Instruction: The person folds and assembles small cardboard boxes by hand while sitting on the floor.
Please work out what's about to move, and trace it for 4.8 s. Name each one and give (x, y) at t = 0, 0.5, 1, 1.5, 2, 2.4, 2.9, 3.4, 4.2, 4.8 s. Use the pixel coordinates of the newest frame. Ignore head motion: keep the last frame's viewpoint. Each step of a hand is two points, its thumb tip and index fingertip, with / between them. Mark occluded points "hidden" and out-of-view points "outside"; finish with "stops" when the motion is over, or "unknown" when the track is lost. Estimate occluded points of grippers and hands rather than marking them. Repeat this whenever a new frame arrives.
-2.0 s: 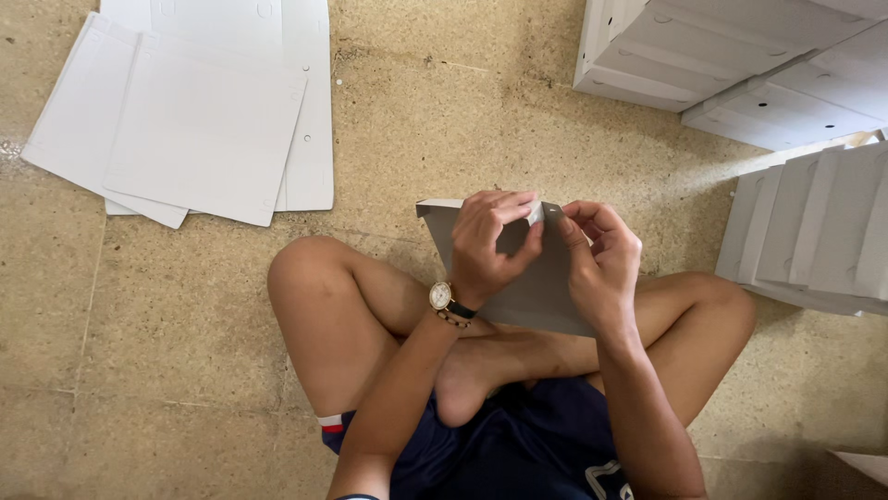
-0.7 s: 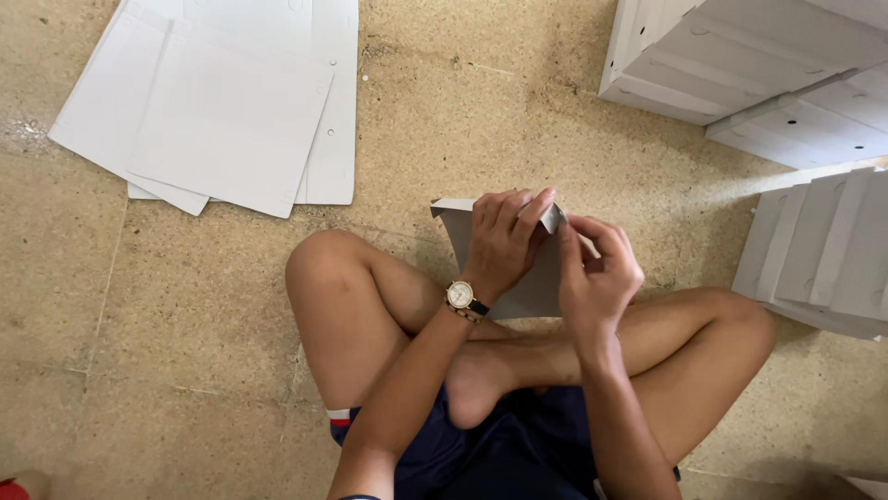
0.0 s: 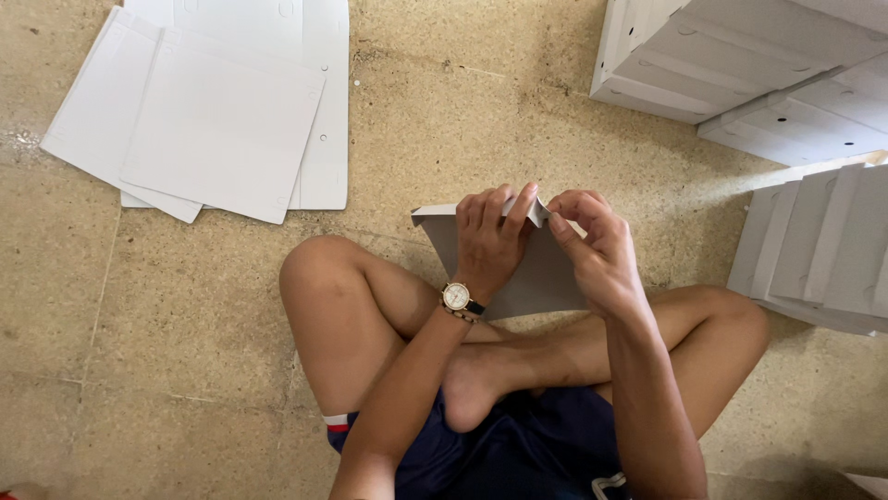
white and gray cardboard box lid: (524, 264) (521, 263) (522, 262) (518, 262) (518, 260) (522, 257) (514, 255) (507, 254) (509, 253) (499, 249)
left hand: (536, 214)/(536, 184) (538, 217)/(527, 176) (536, 215)/(528, 178) (533, 209)/(529, 176) (535, 208)/(524, 174) (531, 218)/(512, 185) (520, 217)/(513, 195) (511, 213)/(508, 198) (510, 212)/(506, 198) (497, 199)/(490, 189)
right hand: (551, 215)/(547, 214) (543, 210)/(542, 211) (543, 211)/(541, 213) (548, 211)/(543, 213) (550, 209)/(542, 213) (547, 205)/(538, 207) (538, 206)/(532, 207) (525, 206)/(518, 207) (518, 203)/(519, 206) (512, 218)/(497, 199)

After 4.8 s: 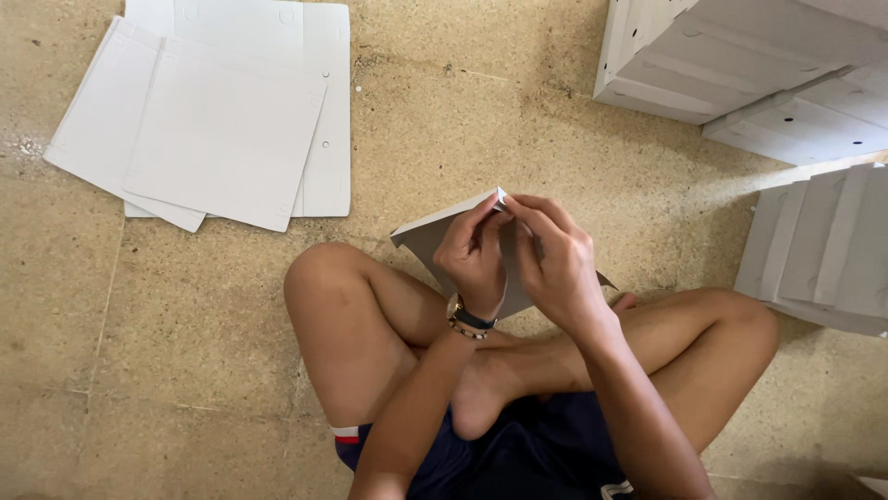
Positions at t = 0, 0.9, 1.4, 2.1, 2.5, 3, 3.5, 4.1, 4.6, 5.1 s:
white and gray cardboard box lid: (505, 257) (504, 247) (527, 239) (524, 253) (524, 252) (524, 253) (524, 254) (523, 257) (520, 254) (530, 247)
left hand: (502, 206)/(495, 197) (497, 187)/(504, 160) (493, 184)/(494, 150) (480, 197)/(480, 187) (476, 196)/(483, 185) (476, 192)/(482, 186) (482, 194)/(481, 193) (481, 193)/(479, 196) (484, 193)/(490, 184) (471, 180)/(479, 174)
right hand: (518, 226)/(502, 207) (512, 183)/(510, 162) (503, 185)/(491, 165) (495, 202)/(487, 189) (491, 195)/(484, 190) (487, 196)/(494, 202) (489, 198)/(493, 202) (490, 199)/(487, 190) (495, 195)/(494, 190) (613, 207)/(613, 194)

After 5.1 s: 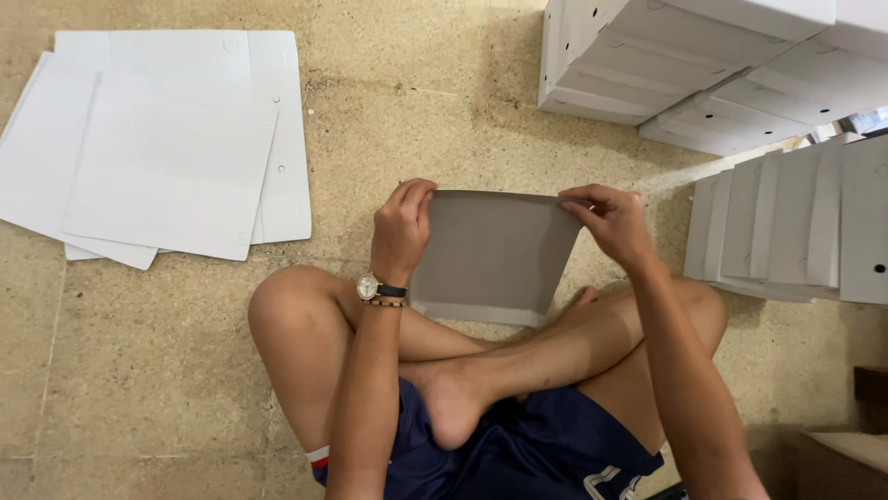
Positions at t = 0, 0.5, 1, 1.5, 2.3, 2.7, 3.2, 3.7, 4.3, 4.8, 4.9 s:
white and gray cardboard box lid: (491, 253) (488, 259) (483, 264) (474, 261) (466, 253) (460, 246) (438, 186) (462, 186) (460, 198) (445, 194) (442, 194)
left hand: (428, 193)/(436, 187) (517, 217)/(527, 207) (532, 235)/(519, 221) (535, 241)/(508, 229) (548, 236)/(531, 226) (552, 235)/(533, 226) (550, 232)/(545, 222) (543, 225)/(533, 210) (564, 279)/(547, 218) (497, 263)/(509, 227) (486, 266)/(493, 229)
right hand: (564, 208)/(562, 196) (564, 211)/(561, 204) (580, 222)/(574, 215) (578, 235)/(577, 231) (563, 247)/(558, 241) (575, 240)/(576, 234) (578, 244)/(590, 225) (567, 243)/(574, 214) (540, 243)/(555, 231) (508, 250)/(505, 229) (496, 252)/(496, 238)

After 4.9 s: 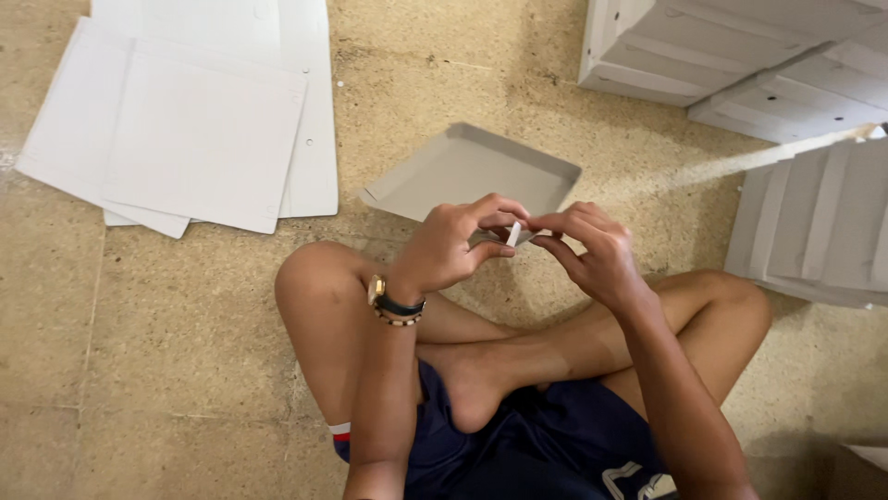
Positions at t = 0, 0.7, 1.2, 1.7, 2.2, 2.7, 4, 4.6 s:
white and gray cardboard box lid: (475, 175) (492, 176) (462, 155) (466, 153) (474, 154) (471, 150) (481, 151) (541, 183)
left hand: (518, 253)/(528, 214) (507, 231)/(514, 207) (504, 238)/(505, 231) (500, 236)/(499, 229) (510, 236)/(507, 228) (507, 235)/(511, 225) (495, 246)/(504, 220) (475, 245)/(470, 239)
right hand: (529, 238)/(529, 224) (539, 226)/(535, 231) (523, 230)/(519, 234) (504, 236)/(497, 240) (507, 227)/(497, 231) (508, 224)/(500, 226) (513, 243)/(513, 210) (488, 251)/(493, 243)

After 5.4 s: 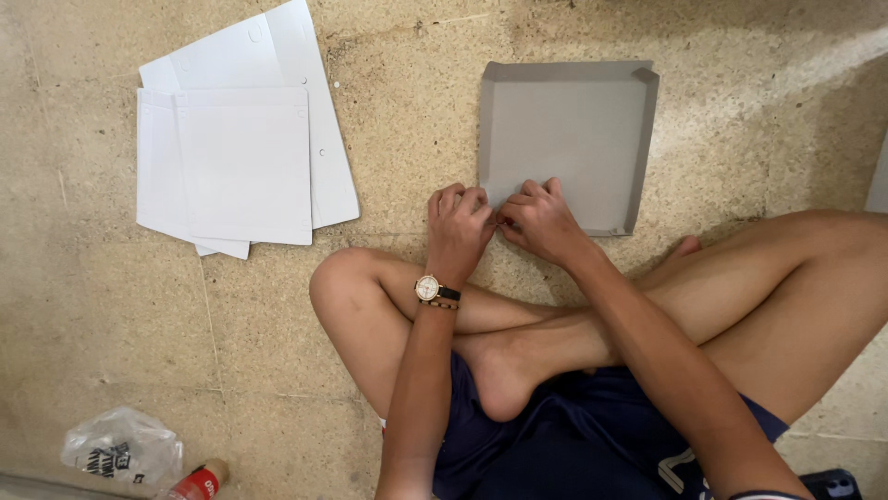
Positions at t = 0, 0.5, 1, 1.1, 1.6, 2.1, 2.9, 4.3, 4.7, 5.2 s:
white and gray cardboard box lid: (566, 146) (563, 156) (557, 162) (562, 170) (561, 181) (529, 195) (529, 234) (470, 124) (466, 124) (460, 122)
left hand: (493, 218)/(486, 220) (492, 221)/(481, 223) (482, 213)/(467, 180) (495, 223)/(479, 211) (489, 197)/(468, 145) (448, 172)/(442, 153) (467, 262)/(442, 197) (526, 209)/(528, 186) (525, 206)/(526, 183) (528, 201)/(530, 181)
right hand: (504, 226)/(511, 223) (500, 233)/(507, 222) (617, 179)/(680, 112) (620, 174)/(685, 100) (530, 119)/(517, 95) (500, 132)/(502, 98) (588, 194)/(580, 195) (543, 188)/(541, 192) (534, 190)/(534, 196) (530, 186)/(530, 192)

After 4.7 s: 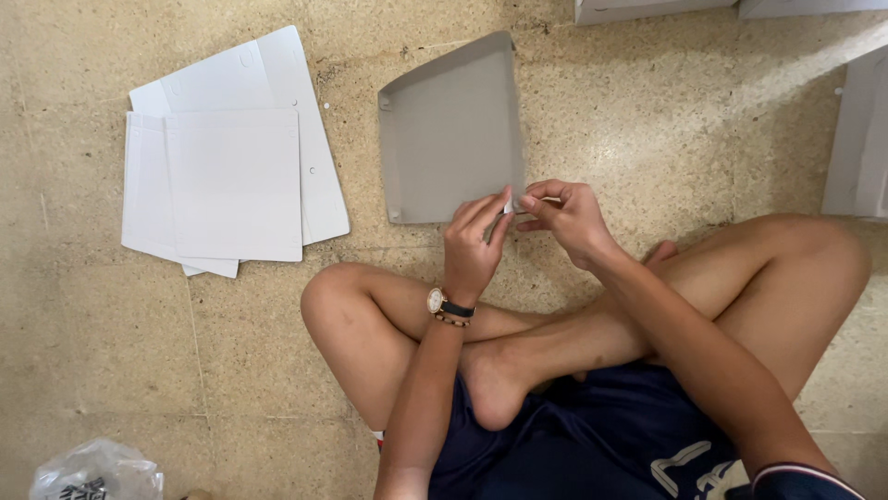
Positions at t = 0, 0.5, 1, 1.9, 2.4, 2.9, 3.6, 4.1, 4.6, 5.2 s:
white and gray cardboard box lid: (452, 136) (447, 135) (433, 134) (429, 133) (436, 129) (486, 131) (519, 130) (532, 131) (544, 132) (509, 146)
left hand: (511, 212)/(512, 190) (514, 208)/(515, 189) (517, 210)/(515, 189) (507, 202)/(508, 184) (509, 203)/(504, 178) (486, 239)/(490, 198) (492, 229)/(482, 230) (497, 230)/(486, 225) (500, 224)/(487, 225) (434, 214)/(437, 221)
right hand: (519, 198)/(519, 204) (515, 194)/(515, 200) (518, 195)/(517, 198) (520, 203)/(514, 195) (531, 220)/(506, 193) (491, 226)/(494, 216) (500, 230)/(506, 223) (500, 223)/(508, 224) (498, 224)/(508, 229) (590, 222)/(583, 178)

